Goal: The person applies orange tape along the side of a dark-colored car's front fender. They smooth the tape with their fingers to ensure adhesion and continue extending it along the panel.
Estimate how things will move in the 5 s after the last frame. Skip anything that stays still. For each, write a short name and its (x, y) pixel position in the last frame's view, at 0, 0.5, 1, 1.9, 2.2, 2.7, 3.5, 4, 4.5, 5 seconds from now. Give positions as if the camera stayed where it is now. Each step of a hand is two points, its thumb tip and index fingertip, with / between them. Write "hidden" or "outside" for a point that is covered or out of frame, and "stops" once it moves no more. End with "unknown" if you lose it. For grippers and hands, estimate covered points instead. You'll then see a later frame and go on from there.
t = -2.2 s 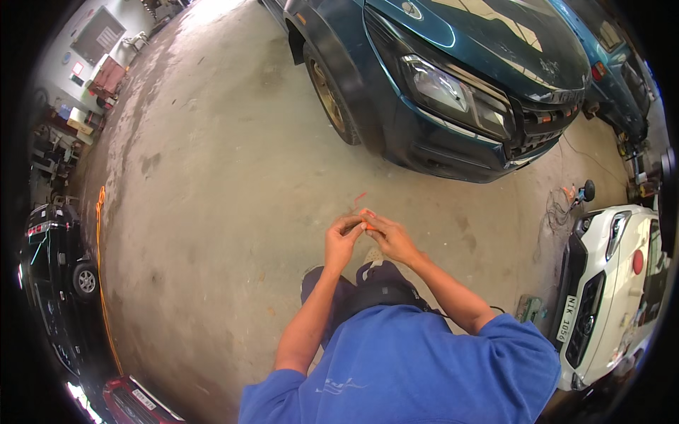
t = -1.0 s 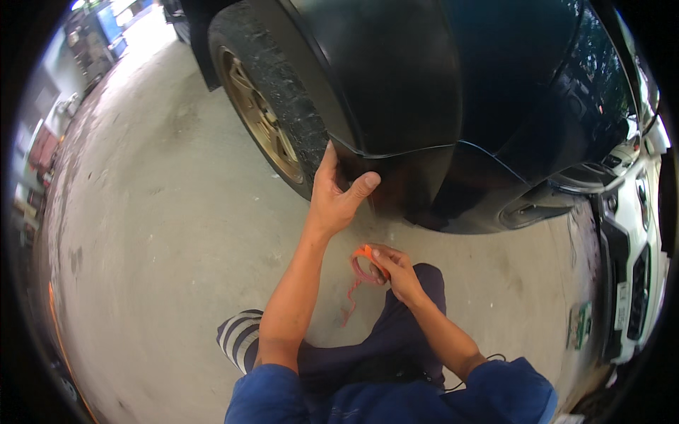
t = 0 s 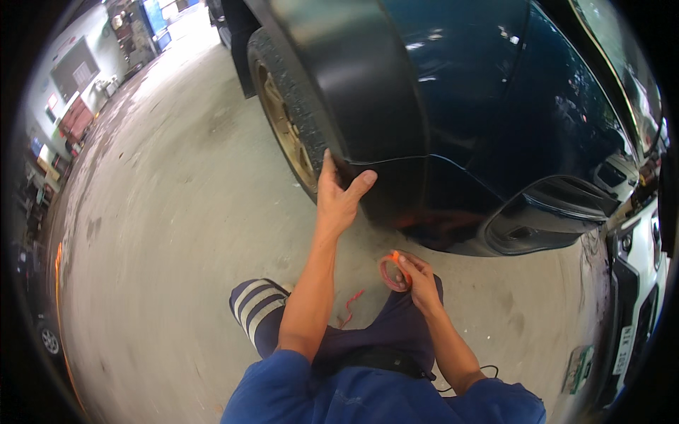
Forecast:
roll of orange tape: (396, 270) (378, 264) (385, 265) (390, 260) (387, 257) (365, 267) (382, 254) (397, 252) (390, 251) (410, 226)
left hand: (371, 171)/(339, 146) (393, 182)/(331, 143) (402, 175)/(329, 144) (407, 170)/(332, 140) (356, 167)/(309, 137) (286, 149)/(287, 137) (373, 258)/(377, 239) (380, 243)/(379, 236) (371, 229)/(370, 225) (395, 142)/(391, 136)
right hand: (401, 257)/(391, 252) (381, 250)/(370, 247) (387, 252)/(378, 249) (393, 253)/(384, 244) (393, 253)/(383, 244) (369, 266)/(357, 257) (369, 274)/(380, 235) (386, 279)/(409, 223) (381, 285)/(388, 255) (407, 218)/(418, 188)

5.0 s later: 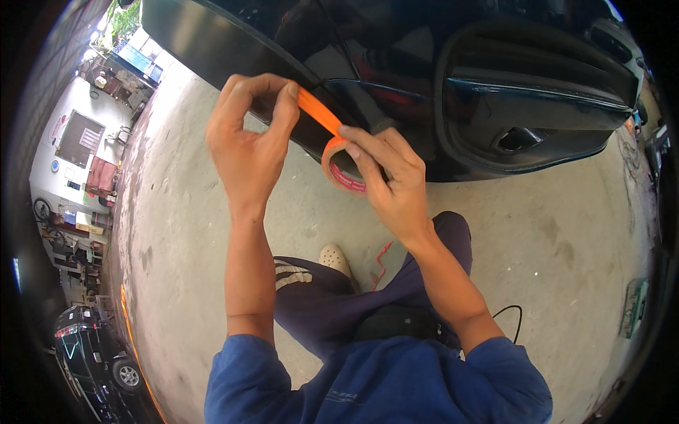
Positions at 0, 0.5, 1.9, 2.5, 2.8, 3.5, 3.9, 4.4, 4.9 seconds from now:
roll of orange tape: (347, 163) (357, 150) (362, 160) (358, 146) (353, 148) (364, 149) stops
left hand: (289, 90)/(284, 86) (301, 77)/(294, 73) (294, 92)/(287, 87) (289, 76)/(287, 73) (274, 64)/(270, 63) (278, 66)/(272, 68) (283, 70)/(276, 70) stops
right hand: (353, 156)/(347, 122) (357, 148)/(340, 111) (368, 189)/(379, 147) (393, 173)/(395, 144) (371, 157)/(362, 125) (372, 160)/(351, 124) stops

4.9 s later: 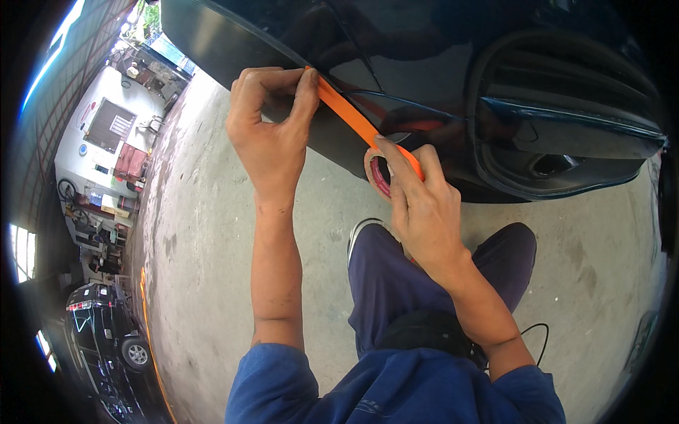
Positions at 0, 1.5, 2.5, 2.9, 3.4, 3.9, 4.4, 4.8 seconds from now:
left hand: (311, 76)/(299, 81) (320, 83)/(287, 80) (328, 94)/(290, 80) (323, 89)/(291, 81) (331, 96)/(289, 76) (329, 96)/(286, 76) (317, 92)/(283, 76) (323, 93)/(286, 77)
right hand: (399, 178)/(381, 140) (388, 193)/(372, 140) (375, 192)/(365, 148) (378, 194)/(367, 148) (388, 195)/(370, 140) (388, 196)/(370, 142) (387, 205)/(365, 149) (391, 201)/(370, 144)

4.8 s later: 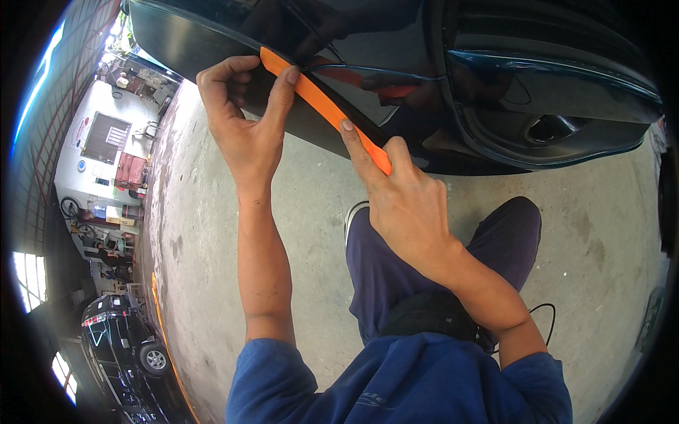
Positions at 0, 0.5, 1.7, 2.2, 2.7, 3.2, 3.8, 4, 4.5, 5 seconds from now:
left hand: (294, 75)/(255, 64) (292, 73)/(255, 65) (301, 77)/(255, 64) (300, 75)/(256, 64) (302, 75)/(258, 64) (292, 76)/(253, 63) (291, 84)/(247, 71) (300, 79)/(253, 65) (302, 81)/(253, 64) (309, 86)/(211, 53)

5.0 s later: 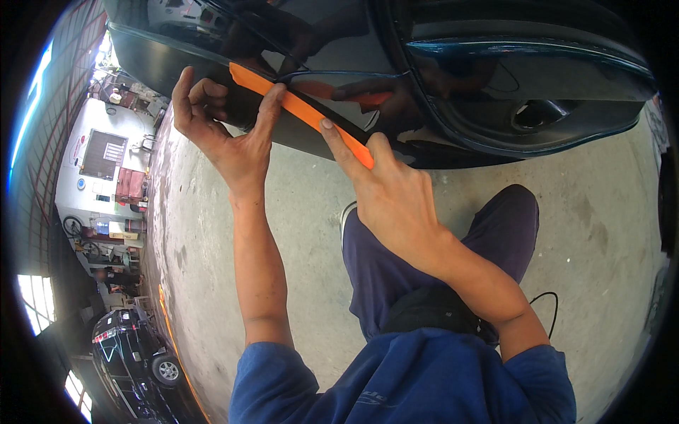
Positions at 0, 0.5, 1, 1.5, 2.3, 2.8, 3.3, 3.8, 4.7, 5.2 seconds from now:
roll of orange tape: (355, 148) (354, 145) (354, 146) (355, 147) (359, 158) (354, 163) (369, 170) (382, 180) stops
left hand: (287, 92)/(186, 72) (286, 92)/(186, 70) (286, 91)/(187, 71) (285, 92)/(187, 71) (263, 65)/(141, 75) (310, 99)/(182, 92) (320, 101)/(205, 102) (317, 102)/(213, 115) (322, 102)/(211, 120) (336, 107)/(223, 120)
right hand: (365, 176)/(332, 122) (360, 172)/(331, 121) (361, 173)/(332, 120) (361, 172)/(331, 119) (381, 166)/(346, 116) (375, 166)/(355, 120) (376, 184)/(366, 134) (383, 169)/(372, 152) (377, 155)/(369, 160) (380, 155)/(370, 159)

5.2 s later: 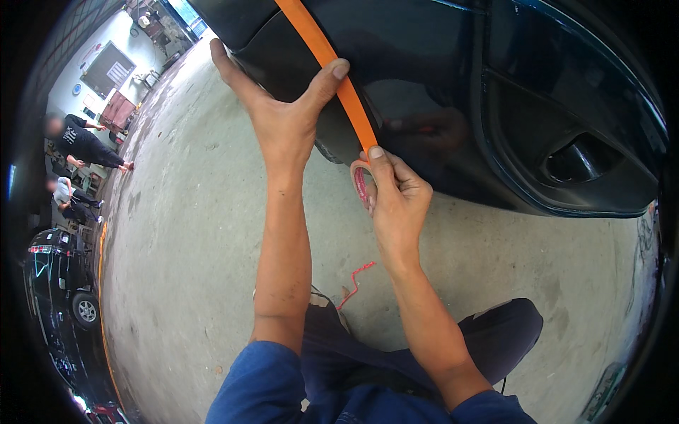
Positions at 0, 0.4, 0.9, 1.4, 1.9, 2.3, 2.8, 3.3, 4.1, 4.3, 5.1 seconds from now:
left hand: (350, 72)/(223, 46) (345, 82)/(222, 55) (351, 87)/(231, 58) (359, 101)/(236, 66) (345, 85)/(240, 66) (342, 79)/(242, 62) (344, 78)/(239, 63) (358, 103)/(240, 66) (351, 85)/(242, 64) stops
right hand: (374, 151)/(360, 155) (375, 152)/(361, 155) (378, 149)/(362, 152) (376, 148)/(360, 153) (373, 154)/(360, 156) (370, 164)/(357, 162) (378, 145)/(356, 153) (378, 144)/(356, 155) (377, 139)/(356, 149) (377, 138)/(356, 149) (373, 144)/(352, 150)

